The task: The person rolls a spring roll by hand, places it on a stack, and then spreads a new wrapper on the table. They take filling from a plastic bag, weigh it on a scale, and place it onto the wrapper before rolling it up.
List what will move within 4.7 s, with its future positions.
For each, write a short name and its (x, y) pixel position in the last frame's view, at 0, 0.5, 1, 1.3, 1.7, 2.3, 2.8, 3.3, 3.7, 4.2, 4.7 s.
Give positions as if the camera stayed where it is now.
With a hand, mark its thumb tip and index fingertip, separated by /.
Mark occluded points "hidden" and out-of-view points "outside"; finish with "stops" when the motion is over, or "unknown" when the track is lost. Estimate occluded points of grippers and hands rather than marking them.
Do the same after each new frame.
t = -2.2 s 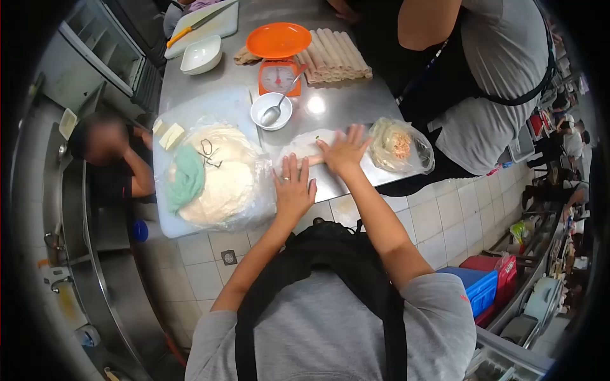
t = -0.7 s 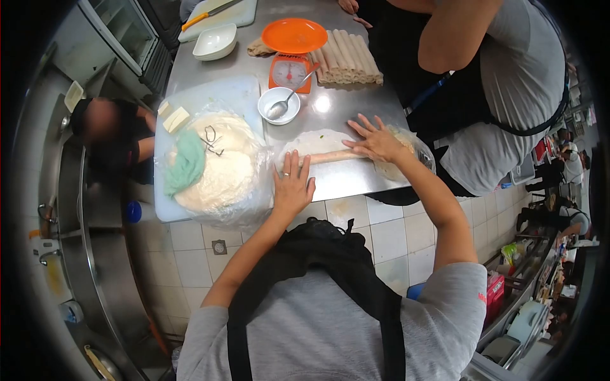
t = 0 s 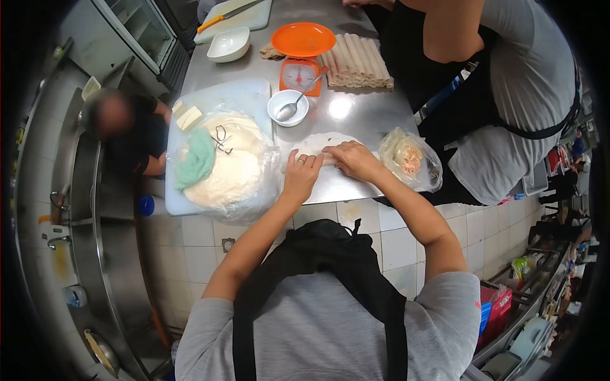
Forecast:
spring roll: (332, 158) (329, 151) (328, 142) (327, 139) (325, 132) (321, 130) (313, 150) (276, 178) (288, 170) (324, 179) (348, 144)
left hand: (313, 170)/(320, 157) (314, 157)/(317, 149) (315, 146)/(316, 139) (311, 144)/(313, 136) (314, 138)/(317, 125) (343, 151)/(346, 133) (337, 145)/(333, 147) (292, 166)/(290, 168) (309, 160)/(307, 163) (349, 181)/(349, 189) (368, 143)/(353, 145)
right hand: (339, 166)/(327, 153) (343, 155)/(321, 135) (340, 143)/(321, 123) (342, 139)/(322, 118) (338, 136)/(320, 117) (327, 123)/(322, 77) (326, 124)/(330, 111) (290, 128)/(297, 120) (292, 116)/(294, 112) (353, 145)/(351, 144) (360, 124)/(372, 122)

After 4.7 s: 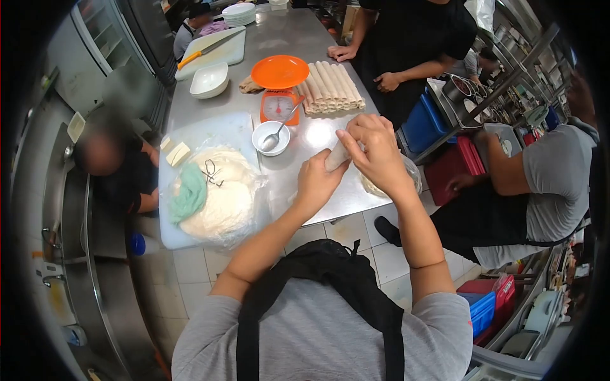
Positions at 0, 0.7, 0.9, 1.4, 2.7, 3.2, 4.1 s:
spring roll: (332, 164) (334, 166) (335, 170) (334, 166) (343, 172) (345, 185) (352, 216)
left hand: (349, 161)/(335, 164) (359, 163)/(354, 163) (360, 171)/(355, 170) (355, 166)/(347, 157) (361, 175)/(353, 167) (372, 193)/(367, 182) (356, 213)/(368, 203)
right hand: (340, 144)/(351, 141) (362, 152)/(369, 142) (353, 165)/(358, 149) (346, 169)/(350, 156) (350, 176)/(353, 159) (357, 180)/(356, 159) (375, 200)/(374, 190)

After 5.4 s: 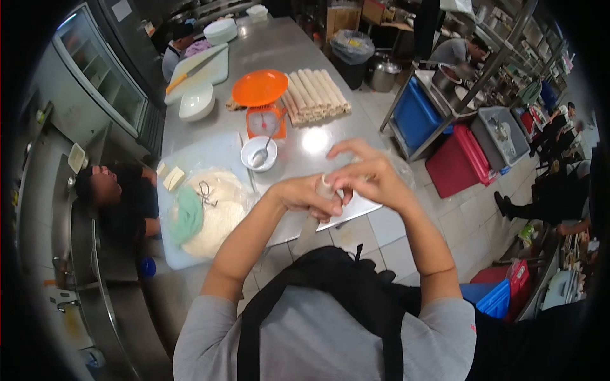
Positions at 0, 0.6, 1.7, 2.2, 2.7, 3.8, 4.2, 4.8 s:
spring roll: (317, 205) (326, 188) (284, 185) (261, 213) (260, 206) (308, 186) (305, 183) (303, 192)
left hand: (341, 213)/(342, 200) (334, 245)/(344, 221) (300, 183)/(293, 180) (269, 192)/(268, 193) (273, 188)/(271, 190) (334, 189)/(323, 180) (324, 176)/(316, 174) (326, 193)/(316, 190)
right hand: (340, 187)/(333, 179) (319, 149)/(303, 155) (289, 184)/(290, 167) (261, 165)/(268, 159) (252, 170)/(253, 164) (306, 174)/(311, 164) (310, 180)/(312, 166) (319, 186)/(315, 173)

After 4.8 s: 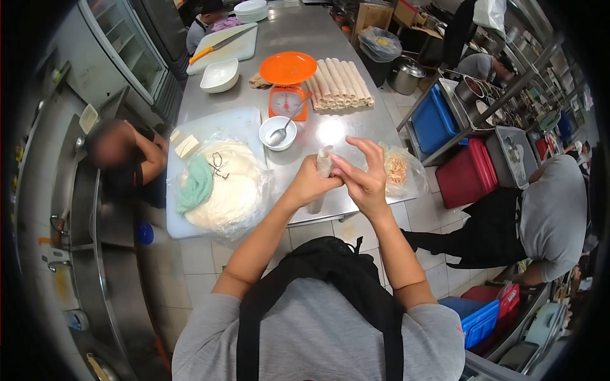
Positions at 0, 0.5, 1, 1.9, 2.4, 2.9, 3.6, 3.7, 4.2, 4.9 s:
spring roll: (322, 173) (319, 168) (315, 183) (328, 173) (325, 190) (320, 186) (358, 82) stops
left hand: (344, 177)/(334, 174) (343, 172)/(335, 167) (336, 183)/(332, 177) (346, 181)/(344, 173) (351, 193)/(349, 184) (339, 161)/(334, 157) (242, 255)/(236, 250) (234, 266)/(229, 260) (234, 254)/(232, 249) (212, 207)/(202, 194)
right hand: (339, 169)/(338, 155) (330, 173)/(326, 162) (328, 177)/(324, 165) (330, 178)/(330, 165) (340, 179)/(334, 167) (326, 200)/(332, 169) (350, 84)/(350, 77) (351, 82)/(352, 71) (350, 83)/(354, 71) (249, 192)/(241, 179)

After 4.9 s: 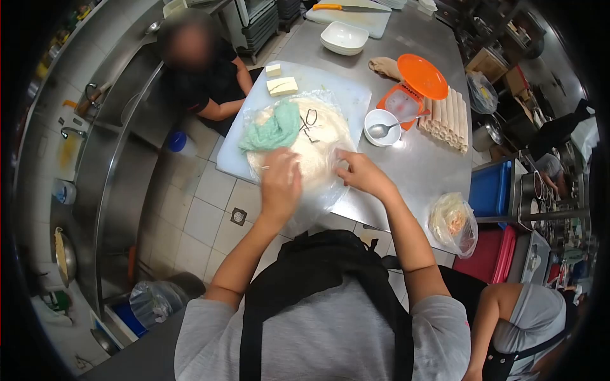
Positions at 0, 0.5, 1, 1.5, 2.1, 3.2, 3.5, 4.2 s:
round white wrapper sheet: hidden hidden (306, 167) (341, 163) (404, 196) (392, 201) (393, 199) (392, 194)
left hand: (297, 168)/(294, 150) (332, 190)/(331, 169) (306, 166)/(300, 162) (322, 135)/(330, 128) (373, 210)/(374, 204) (389, 209)/(401, 195) (386, 211)/(395, 194) (376, 199)/(382, 181)
right hand: (338, 173)/(334, 154) (333, 167)/(346, 146) (320, 151)/(321, 147) (379, 156)/(381, 134) (424, 245)/(423, 232) (407, 234)/(410, 224) (422, 225)/(428, 214) (414, 225)/(417, 215)

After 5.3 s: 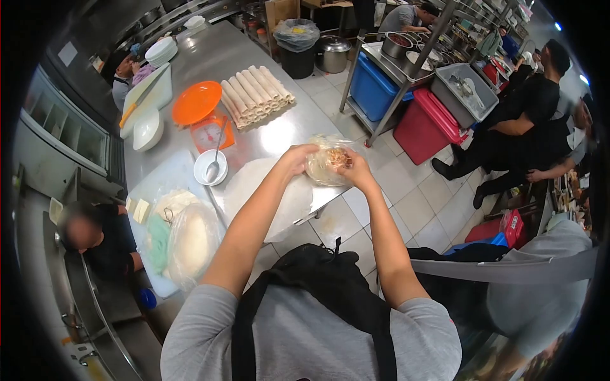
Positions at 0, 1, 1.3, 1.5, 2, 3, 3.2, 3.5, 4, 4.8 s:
clear plastic bag of filling: (330, 160) (333, 166) (328, 167) (330, 166) (331, 161) (318, 153) (318, 154) (302, 154) stops
handful of orange filling: hidden (344, 165) (340, 160) (345, 157) (342, 151) (336, 142) (338, 144) (340, 142) (186, 96) (183, 111)
left hand: (318, 149)/(320, 150) (325, 158)/(327, 154) (321, 157)/(325, 160) (322, 157)/(327, 158) (322, 155)/(329, 157) (313, 154)/(314, 153) (312, 157)/(311, 154) (284, 182)/(282, 174) (201, 242)/(198, 234) (190, 227)/(175, 219)
right hand: (336, 172)/(344, 150) (341, 161)/(343, 152) (339, 170)/(340, 146) (340, 168)/(342, 147) (332, 154)/(338, 150) (334, 144)/(334, 133) (335, 152)/(336, 136) (348, 136)/(342, 130) (186, 100)/(181, 96) (204, 78)/(200, 77)

